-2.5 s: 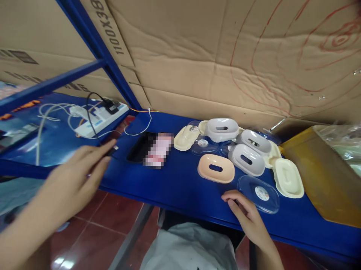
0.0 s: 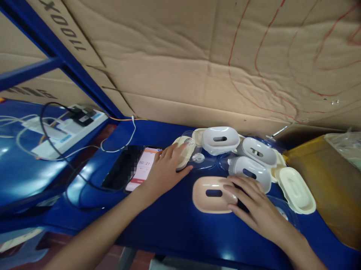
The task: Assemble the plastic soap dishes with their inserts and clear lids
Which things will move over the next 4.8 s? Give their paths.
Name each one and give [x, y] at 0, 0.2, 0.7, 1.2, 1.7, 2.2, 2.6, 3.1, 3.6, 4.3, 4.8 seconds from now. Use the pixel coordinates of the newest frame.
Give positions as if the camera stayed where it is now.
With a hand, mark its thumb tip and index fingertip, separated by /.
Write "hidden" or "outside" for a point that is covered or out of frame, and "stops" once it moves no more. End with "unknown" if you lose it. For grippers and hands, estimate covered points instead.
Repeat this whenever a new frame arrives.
peach slotted soap dish insert: [214, 194] [213, 194] [213, 190] [228, 178] [219, 188] [203, 199] [201, 202] [208, 195] [209, 199] stops
cream soap dish base: [182, 151] [182, 152] [187, 152] [184, 175] [200, 207] [201, 215] hidden hidden hidden hidden hidden
clear lid with sticker: [190, 140] [190, 140] [190, 140] [190, 140] [190, 140] [190, 140] [190, 140] [190, 140] [194, 143] [210, 179] [211, 195]
left hand: [188, 165]/[185, 144] [188, 164]/[187, 144] [186, 160]/[185, 144] [180, 185]/[177, 169] [186, 221]/[197, 195] [192, 219]/[195, 191] [184, 223]/[189, 198] [193, 194]/[196, 169] [204, 155]/[199, 133] [204, 200]/[214, 182] [208, 217]/[220, 198]
right hand: [231, 205]/[223, 188] [226, 209]/[218, 196] [223, 209]/[215, 199] [247, 187]/[241, 189] [228, 201]/[222, 197] [216, 220]/[209, 200] [219, 219]/[209, 210] [220, 214]/[213, 200] [228, 202]/[221, 182] [229, 206]/[229, 179] [225, 210]/[219, 186]

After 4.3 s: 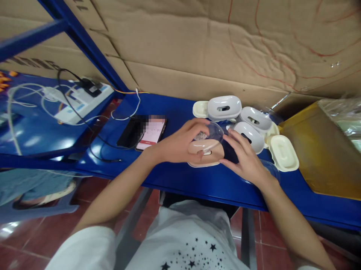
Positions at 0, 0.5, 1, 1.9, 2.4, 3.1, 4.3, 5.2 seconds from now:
peach slotted soap dish insert: [206, 154] [207, 154] [204, 155] [207, 154] [207, 154] [191, 144] stops
clear lid with sticker: [206, 137] [206, 151] [204, 152] [207, 152] [206, 152] [191, 141] stops
grey slotted soap dish insert: [248, 137] [248, 137] [248, 137] [248, 137] [244, 134] [224, 170] [230, 160] [229, 162]
cream soap dish base: [284, 153] [284, 153] [284, 153] [284, 153] [284, 153] [284, 153] [280, 147] [199, 185]
left hand: [201, 153]/[209, 138] [203, 167]/[214, 153] [194, 166]/[201, 151] [193, 129]/[197, 124] [201, 165]/[210, 154] [182, 155]/[193, 144] [217, 170]/[221, 166] [182, 186]/[180, 162]
right hand: [221, 160]/[222, 136] [218, 164]/[214, 144] [215, 164]/[210, 146] [229, 154]/[226, 138] [242, 146]/[242, 141] [230, 188]/[219, 183] [274, 156]/[280, 150] [208, 203]/[204, 200]

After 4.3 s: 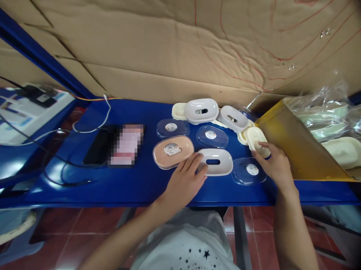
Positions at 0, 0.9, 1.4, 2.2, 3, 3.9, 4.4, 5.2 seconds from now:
peach slotted soap dish insert: [173, 152] [173, 152] [173, 148] [149, 110] stops
clear lid with sticker: [173, 149] [173, 149] [172, 145] [148, 105] stops
grey slotted soap dish insert: [214, 162] [213, 165] [213, 165] [214, 164] [188, 177] [189, 169] [196, 164] [195, 163]
cream soap dish base: [258, 142] [185, 193] [184, 193] [181, 187] hidden hidden hidden hidden
clear lid with sticker: [249, 171] [249, 171] [249, 171] [249, 171] [249, 171] [246, 170] [234, 162] [194, 158]
left hand: [203, 174]/[206, 169] [166, 199]/[161, 174] [168, 164]/[170, 137] [152, 117]/[144, 99] [181, 192]/[179, 161] [181, 183]/[185, 156] [190, 186]/[198, 147] [187, 178]/[191, 152]
right hand: [253, 151]/[258, 144] [196, 210]/[192, 208] [199, 208]/[193, 204] [220, 182]/[215, 174] [197, 196]/[185, 192] [250, 176]/[253, 160] [236, 177]/[240, 153] [204, 180]/[198, 152]

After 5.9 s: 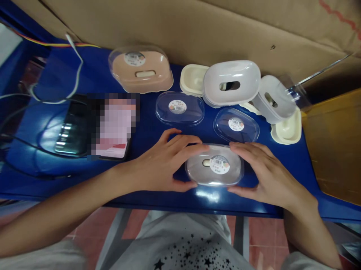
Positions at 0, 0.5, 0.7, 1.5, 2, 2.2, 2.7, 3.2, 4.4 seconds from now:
grey slotted soap dish insert: [213, 166] [213, 164] [211, 159] [185, 142] stops
clear lid with sticker: [215, 164] [215, 163] [212, 158] [185, 139] stops
cream soap dish base: [287, 127] [287, 127] [287, 127] [286, 126] [280, 159] [251, 183] [214, 178] [215, 179] hidden
grey slotted soap dish insert: [274, 99] [274, 99] [274, 99] [274, 99] [274, 99] [274, 99] [274, 99] [270, 106] [216, 184]
left hand: [195, 178]/[209, 149] [194, 176]/[208, 154] [192, 169]/[206, 149] [167, 152]/[180, 134] [166, 153]/[184, 131] [187, 190]/[211, 191] [199, 198]/[205, 184] [198, 193]/[201, 180] [198, 196]/[201, 184]
right hand: [229, 183]/[227, 149] [227, 181]/[223, 151] [224, 176]/[222, 146] [286, 134]/[277, 132] [281, 185]/[279, 177] [266, 212]/[256, 205] [240, 152]/[241, 131] [258, 129]/[276, 109] [231, 198]/[223, 189]

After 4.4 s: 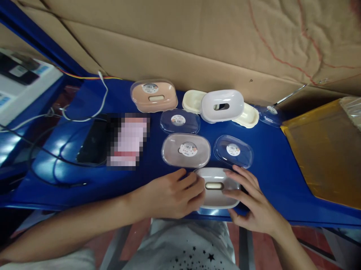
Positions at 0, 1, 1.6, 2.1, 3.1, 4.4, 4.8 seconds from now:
clear lid with sticker: [234, 151] [235, 152] [236, 151] [236, 150] [235, 150] [239, 150] [220, 182]
left hand: [200, 201]/[203, 189] [199, 199]/[202, 192] [197, 196]/[202, 193] [198, 196]/[202, 193] [198, 195]/[202, 192] [197, 195]/[202, 191] [199, 195]/[204, 200]
right hand: [231, 204]/[223, 195] [236, 170]/[233, 147] [236, 167]/[234, 145] [236, 167]/[234, 145] [236, 166]/[234, 145] [240, 166]/[239, 144] [237, 201]/[224, 178]

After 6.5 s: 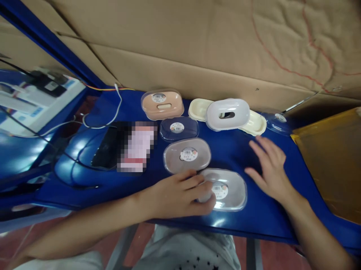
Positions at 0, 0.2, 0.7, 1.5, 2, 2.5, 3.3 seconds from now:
clear lid with sticker: [221, 190] [220, 190] [221, 192] [221, 191] [221, 190] [221, 190] [224, 182]
clear lid with sticker: [279, 122] [279, 122] [281, 126] [275, 133] [263, 143] [256, 145] [261, 146]
left hand: [201, 194]/[212, 198] [205, 200]/[212, 196] [209, 212]/[214, 196] [209, 208]/[214, 198] [209, 206]/[215, 197] [208, 205]/[215, 197] [167, 144]/[180, 136]
right hand: [245, 169]/[251, 142] [257, 149]/[269, 128] [260, 141]/[273, 124] [261, 143]/[272, 127] [264, 156]/[269, 135] [259, 163]/[260, 143] [235, 196]/[223, 175]

